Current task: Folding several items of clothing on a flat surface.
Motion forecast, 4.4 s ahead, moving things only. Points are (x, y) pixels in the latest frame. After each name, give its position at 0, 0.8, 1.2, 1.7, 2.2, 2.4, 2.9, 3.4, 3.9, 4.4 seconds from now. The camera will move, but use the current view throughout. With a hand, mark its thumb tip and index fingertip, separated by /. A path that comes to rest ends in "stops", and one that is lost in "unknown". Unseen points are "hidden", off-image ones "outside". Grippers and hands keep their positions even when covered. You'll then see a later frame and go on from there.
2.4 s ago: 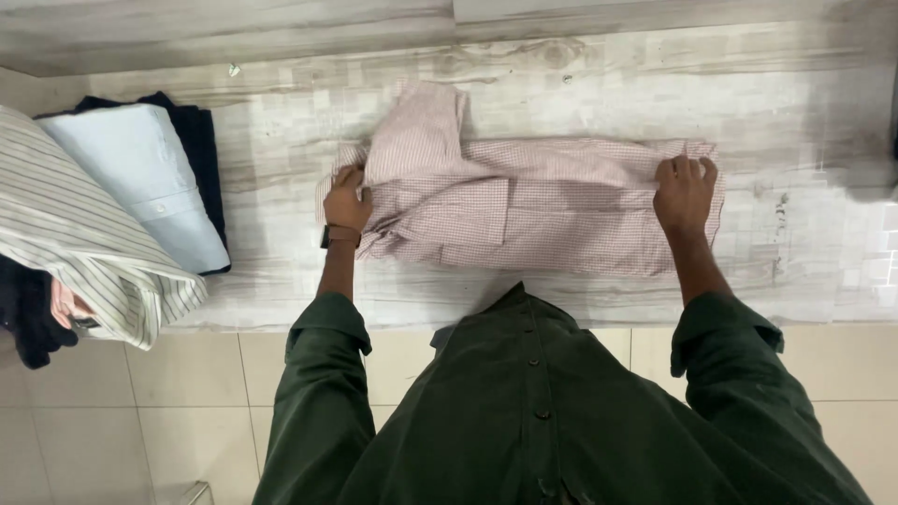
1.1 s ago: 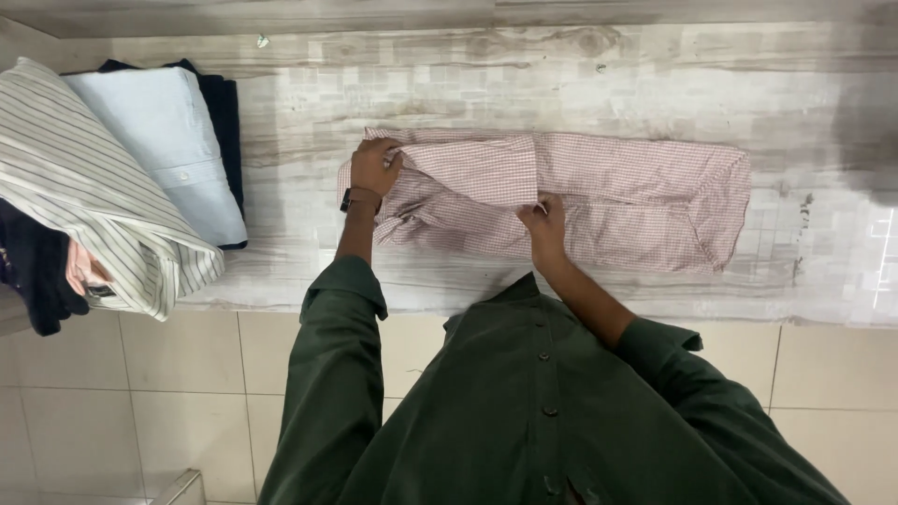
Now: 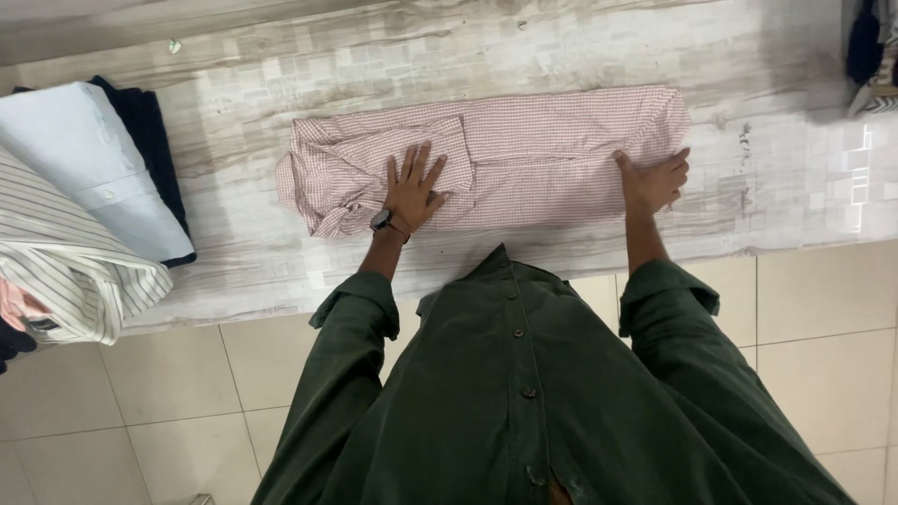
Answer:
pink checked shirt: (484, 161) (560, 158) (500, 160) (482, 174) (482, 178) (477, 178) (514, 190) (514, 161) (512, 177) (530, 155)
left hand: (450, 195)/(445, 156) (473, 188)/(468, 156) (436, 146)/(454, 142) (415, 168)/(386, 146) (421, 190)/(413, 160) (439, 194)/(432, 174) (453, 139)/(506, 119) (452, 185)/(444, 171) (462, 179)/(433, 155) (490, 116)/(468, 79)
right hand: (617, 150)/(689, 145) (707, 134)/(737, 108) (432, 212)/(453, 146) (513, 188)/(519, 152) (553, 170)/(597, 153) (562, 179)/(577, 162) (547, 247)/(515, 225) (544, 244)/(545, 223) (557, 200)/(590, 170) (559, 132)/(568, 101)

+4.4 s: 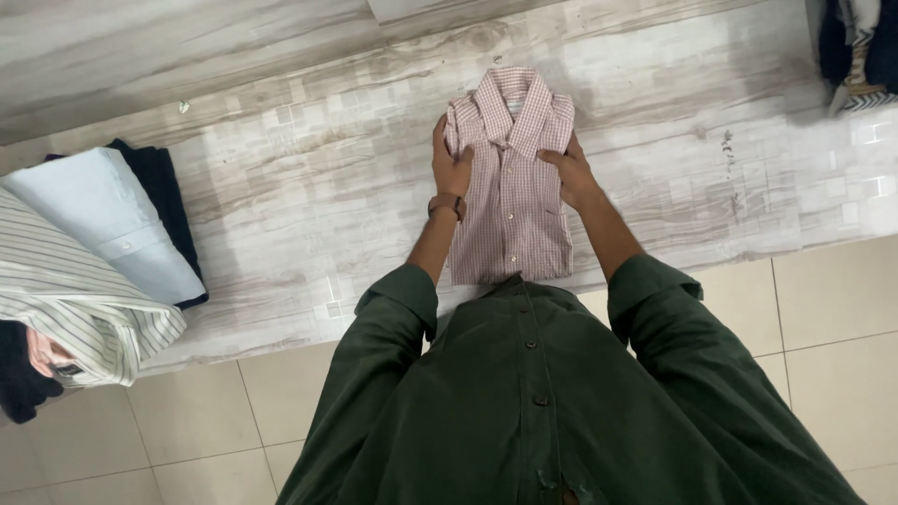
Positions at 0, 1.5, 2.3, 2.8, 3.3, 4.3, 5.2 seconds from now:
pink checked shirt: (511, 180) outside (862, 96) stops
white striped long-sleeve shirt: (73, 295) (73, 295) (73, 295) (42, 260) (195, 236) (531, 148) (503, 155)
left hand: (474, 147)/(451, 115) (446, 240)/(445, 221) (318, 268)/(300, 248) (62, 255)/(59, 270) (309, 230)/(224, 204) (345, 165)/(343, 152) (404, 212)/(390, 159)
right hand: (541, 157)/(549, 128) (897, 20)/outside (611, 217)/(620, 191) (569, 226)/(573, 206) (443, 289)/(420, 213) (700, 116)/(706, 108) (587, 206)/(593, 156)

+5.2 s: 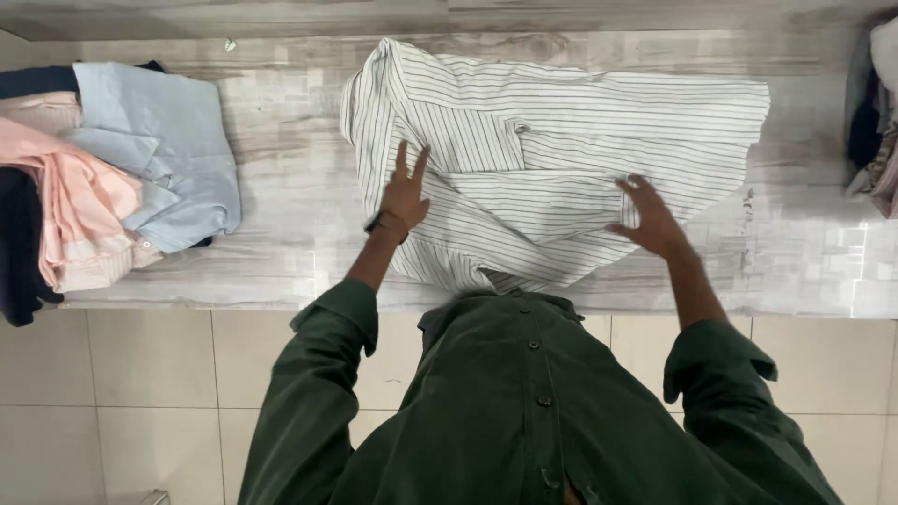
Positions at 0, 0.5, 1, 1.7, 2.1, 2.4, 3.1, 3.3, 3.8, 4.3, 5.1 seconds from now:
white striped long-sleeve shirt: (540, 161) (535, 172) (531, 167) (493, 165) (489, 167) (487, 162) (492, 149) (493, 147) (493, 181) (494, 200) (505, 201)
left hand: (427, 201)/(425, 146) (427, 87)/(419, 53) (403, 241)/(375, 225) (345, 234)/(334, 207) (397, 232)/(390, 224) (362, 209)/(346, 210) (391, 219)/(384, 210) (401, 229)/(398, 222) (348, 298)/(329, 285) (379, 238)/(353, 199) (364, 133)/(339, 84)
right hand: (605, 227)/(620, 180) (665, 95)/(670, 70) (621, 233)/(661, 233) (604, 174)/(615, 162) (615, 171)/(618, 166) (621, 186)/(634, 175) (629, 188)/(659, 181) (556, 196)/(611, 167) (709, 245)/(692, 248) (612, 261)/(627, 248) (636, 194)/(643, 166)

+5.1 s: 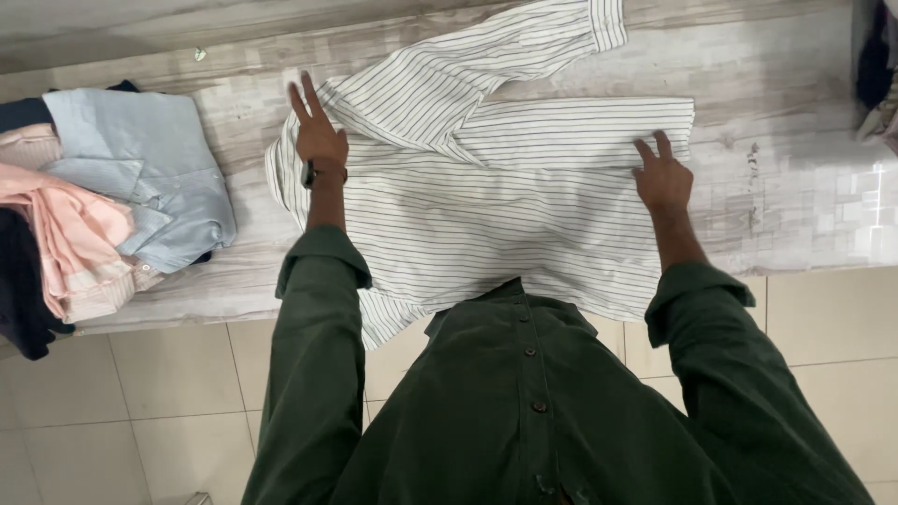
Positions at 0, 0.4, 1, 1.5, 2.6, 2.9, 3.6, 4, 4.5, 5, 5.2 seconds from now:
white striped long-sleeve shirt: (491, 196) (502, 156) (503, 174) (496, 181) (489, 164) (483, 170) (501, 186) (499, 192) (491, 174) stops
left hand: (346, 135)/(314, 87) (286, 45)/(288, 54) (338, 143)/(337, 148) (329, 156)/(314, 147) (339, 154)/(335, 143) (329, 150)/(333, 144) (351, 118)/(350, 101) (322, 115)/(317, 118) (363, 149)/(346, 119) (366, 267)/(333, 267) (357, 272)/(355, 291)
right hand: (636, 172)/(641, 142) (716, 13)/(714, 9) (668, 119)/(668, 115) (665, 139)/(663, 137) (591, 20)/(599, 9) (545, 286)/(524, 275) (675, 138)/(687, 118) (682, 101)/(695, 97) (610, 147)/(621, 116) (632, 239)/(675, 235) (643, 243)/(653, 243)

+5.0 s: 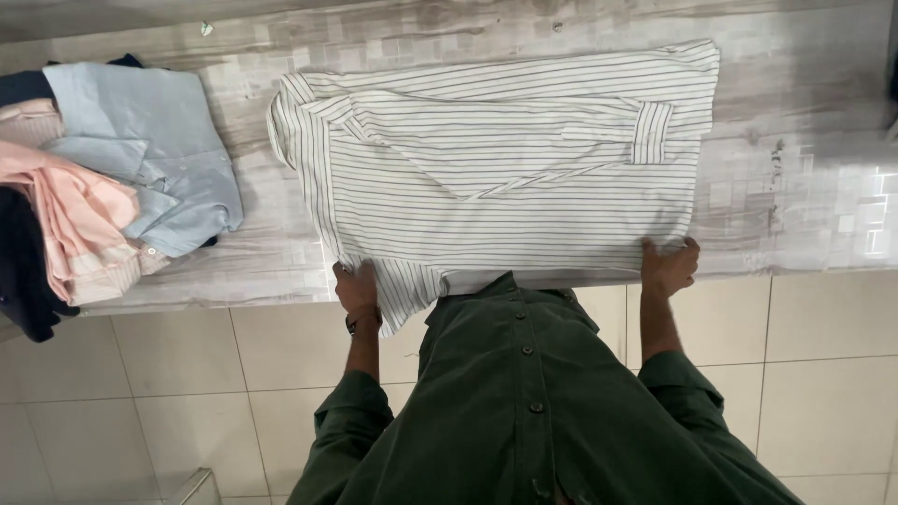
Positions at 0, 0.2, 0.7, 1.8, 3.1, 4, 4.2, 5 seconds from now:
white striped long-sleeve shirt: (502, 168) (497, 171) (499, 158) (498, 140) (490, 150) stops
left hand: (368, 262)/(334, 261) (359, 267)/(356, 286) (312, 200)/(324, 197) (365, 146)/(378, 142) (334, 177)/(334, 173) (350, 145)/(336, 146) (359, 147)/(343, 150) (314, 95)/(295, 85)
right hand: (643, 241)/(687, 239) (654, 246)/(663, 245) (709, 191)/(701, 178) (454, 219)/(447, 207) (669, 159)/(676, 154) (680, 156)/(711, 150) (673, 160)/(703, 151) (623, 189)/(663, 155)

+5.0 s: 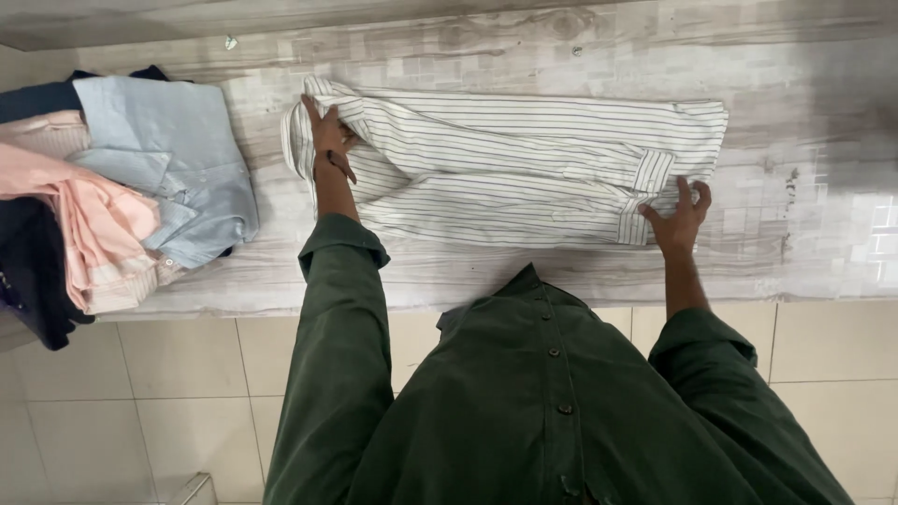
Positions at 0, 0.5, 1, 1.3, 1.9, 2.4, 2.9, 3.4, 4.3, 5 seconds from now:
white striped long-sleeve shirt: (508, 168) (511, 163) (509, 160) (510, 159) (513, 155) (511, 154) (504, 159) (494, 159) (555, 173) (536, 171)
left hand: (336, 103)/(317, 93) (349, 120)/(349, 114) (405, 208)/(399, 189) (394, 176)/(390, 167) (397, 200)/(402, 167) (338, 200)/(338, 187) (352, 197)/(337, 171) (479, 186)/(475, 149) (488, 159)/(500, 157) (463, 175)/(444, 152)
right hand: (638, 207)/(679, 176) (645, 207)/(694, 171) (634, 204)/(667, 188) (668, 170)/(681, 167) (647, 170)/(670, 169) (658, 167)/(671, 169) (662, 170)/(729, 174) (635, 165)/(687, 148) (497, 213)/(520, 166) (452, 138)/(462, 119)

